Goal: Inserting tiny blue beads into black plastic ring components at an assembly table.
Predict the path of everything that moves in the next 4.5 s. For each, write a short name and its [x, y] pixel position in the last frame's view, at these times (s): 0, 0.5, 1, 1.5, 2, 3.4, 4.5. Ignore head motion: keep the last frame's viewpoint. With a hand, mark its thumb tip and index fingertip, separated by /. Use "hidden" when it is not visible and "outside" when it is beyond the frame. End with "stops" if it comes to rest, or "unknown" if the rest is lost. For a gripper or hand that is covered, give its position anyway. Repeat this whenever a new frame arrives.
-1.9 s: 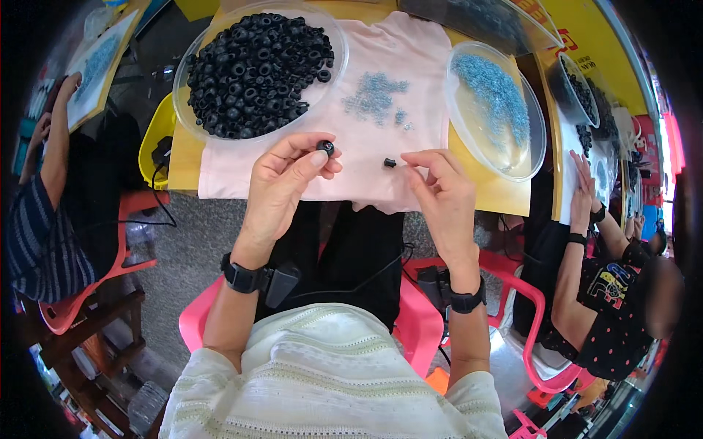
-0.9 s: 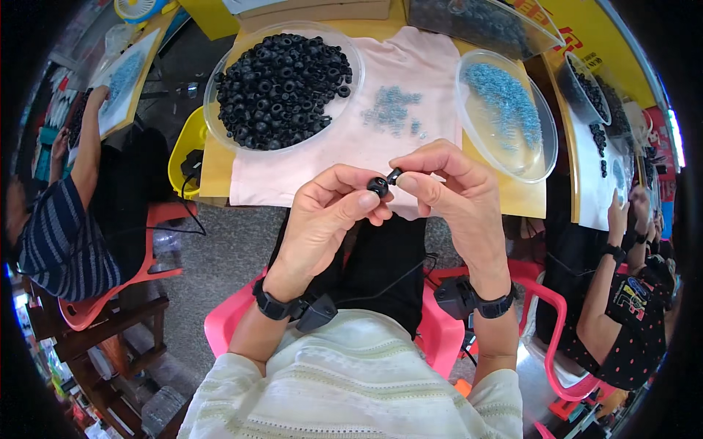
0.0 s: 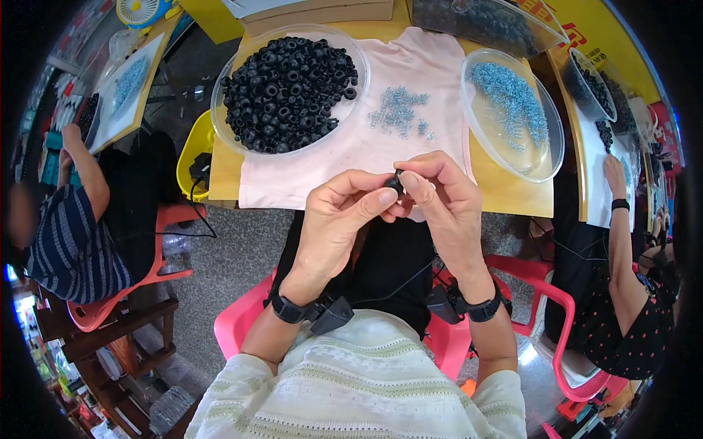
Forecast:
black plastic ring: [393, 185] [388, 184] [389, 189] [396, 190] [399, 190] outside hidden
left hand: [385, 197]/[390, 177] [377, 192]/[382, 177] [375, 192]/[382, 183] [383, 191]/[398, 190] [390, 184]/[402, 184] [318, 98]/[317, 86] [356, 140]/[345, 118]
right hand: [408, 178]/[401, 167] [405, 178]/[400, 167] [395, 205]/[399, 172] [401, 203]/[409, 181] [402, 202]/[409, 182] outside [434, 151]/[434, 144]

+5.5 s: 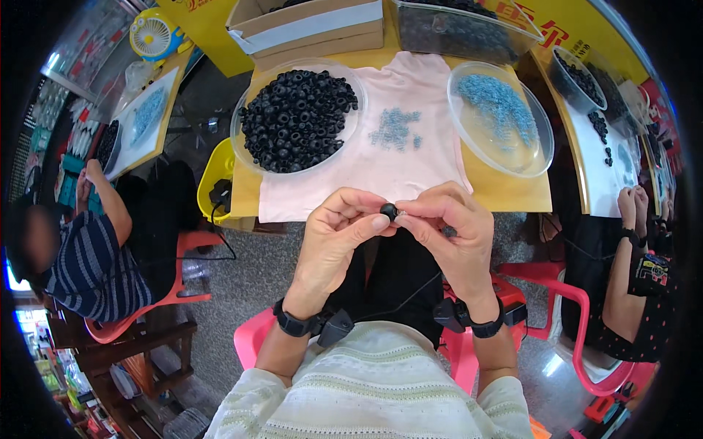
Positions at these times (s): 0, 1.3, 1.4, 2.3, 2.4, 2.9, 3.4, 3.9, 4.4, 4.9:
black plastic ring: [389, 212] [373, 195] [373, 195] [371, 192] [372, 195] [379, 206] [380, 207] [389, 199] [405, 206] [405, 211]
small black plastic insert: hidden hidden hidden [389, 169] [391, 183] [387, 201] [387, 199] [392, 191] [407, 195] [407, 203]
left hand: [379, 217]/[378, 200] [364, 199]/[369, 189] [364, 200]/[370, 189] [358, 198]/[368, 180] [361, 200]/[370, 184] [368, 216]/[372, 199] [375, 219]/[375, 200] [378, 209]/[382, 196] [390, 208]/[402, 204] [391, 210]/[402, 210]
right hand: [404, 222]/[404, 203] [341, 135]/[344, 135] [342, 137]/[343, 137] [396, 173]/[392, 162] [399, 188]/[396, 174] [398, 204]/[395, 194] [397, 203]/[395, 197] [400, 213]/[401, 188] [414, 214]/[417, 190] [410, 223]/[415, 204]

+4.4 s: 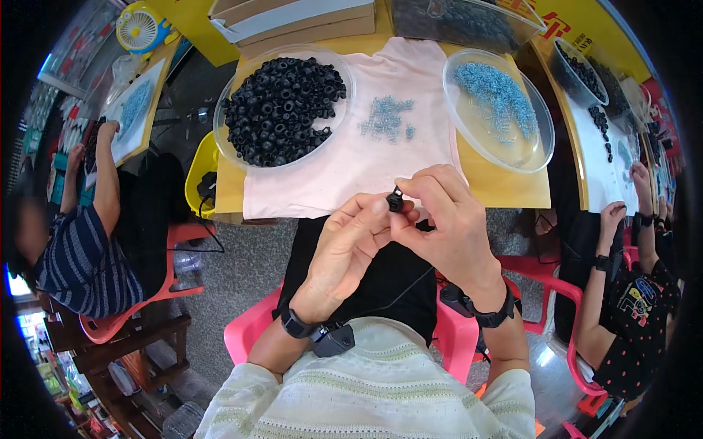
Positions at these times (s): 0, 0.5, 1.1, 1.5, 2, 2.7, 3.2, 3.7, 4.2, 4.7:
black plastic ring: [394, 203] [395, 208] [394, 196] [394, 203] [393, 203] [396, 202] [396, 207] [397, 212] [383, 198] [343, 200]
small black plastic insert: [397, 192] [396, 201] [395, 192] [394, 200] hidden hidden hidden hidden [306, 196] [306, 196]
left hand: [378, 206]/[391, 201] [380, 206]/[391, 207] [384, 200]/[390, 191] [385, 204]/[390, 197] [382, 198]/[391, 193] [387, 200]/[403, 206] [375, 244]/[386, 256] [385, 214]/[401, 225] [371, 195]/[389, 204] [333, 199]/[354, 199]
right hand: [405, 212]/[408, 187] [401, 220]/[406, 201] [405, 209]/[409, 186] [400, 214]/[403, 199] [397, 216]/[401, 194] [398, 211]/[406, 195] [381, 256]/[395, 247] [393, 225]/[410, 216] [382, 208]/[395, 195] [359, 191]/[364, 178]

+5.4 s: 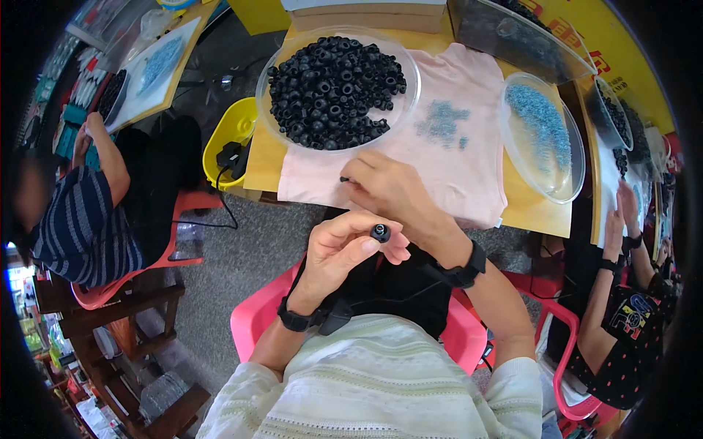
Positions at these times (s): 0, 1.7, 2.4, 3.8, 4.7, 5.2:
black plastic ring: [380, 233] [425, 202] [444, 211] [448, 211] [444, 198] [444, 190]
small black plastic insert: [344, 179] [427, 197] [438, 202] [439, 203] [437, 190] [439, 189]
left hand: [372, 240]/[393, 228] [424, 210]/[426, 198] [436, 204]/[447, 216] [441, 208]/[456, 216] [435, 193]/[451, 200] [436, 183]/[449, 193]
right hand: [356, 186]/[358, 179] [439, 204]/[443, 193] [445, 218]/[460, 212] [443, 221]/[453, 198] [437, 208]/[446, 177] [435, 201]/[444, 174]

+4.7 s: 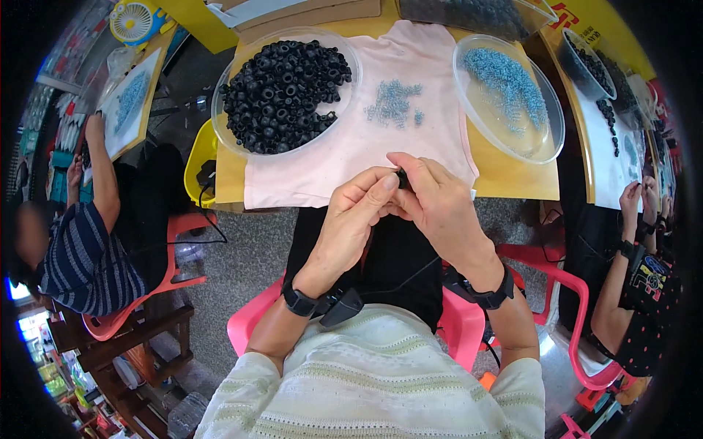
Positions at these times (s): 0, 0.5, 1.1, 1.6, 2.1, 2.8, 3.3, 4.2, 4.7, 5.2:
black plastic ring: [401, 179] [400, 170] [402, 173] [398, 165] [399, 167] hidden hidden [389, 147] [438, 27] hidden
left hand: [388, 176]/[409, 180] [388, 165]/[407, 173] [392, 173]/[406, 184] [391, 165]/[400, 171] [394, 174]/[396, 160] [399, 181]/[402, 168] [399, 185]/[406, 168] [378, 151]/[393, 150] [317, 119]/[319, 109] [319, 128]/[323, 111]
right hand: [398, 191]/[398, 157] [394, 184]/[399, 155] [414, 173]/[407, 162] [410, 172]/[409, 168] [414, 177]/[413, 168] [381, 118]/[399, 84] [399, 122]/[411, 91] [417, 146]/[414, 124] [443, 38]/[445, 22] outside

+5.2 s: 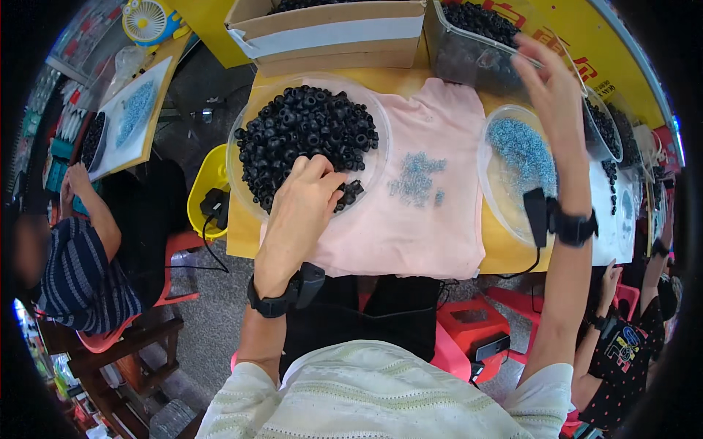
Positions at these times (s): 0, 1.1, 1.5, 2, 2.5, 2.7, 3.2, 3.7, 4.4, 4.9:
left hand: [339, 195]/[345, 177] [352, 189]/[353, 174] [398, 239]/[406, 227] [417, 221]/[427, 200] [426, 206]/[432, 196] [428, 207]/[433, 196] [426, 201]/[428, 192] [430, 202]/[431, 191] [436, 201]/[431, 195] [437, 203]/[439, 190]
right hand: [514, 59]/[517, 45] [442, 201]/[449, 194] [438, 200]/[444, 193] [447, 206]/[449, 199] [453, 206]/[449, 198] [452, 205]/[449, 198] [449, 213]/[455, 201] [450, 204]/[452, 192] [452, 200]/[446, 196] [451, 208]/[444, 200]

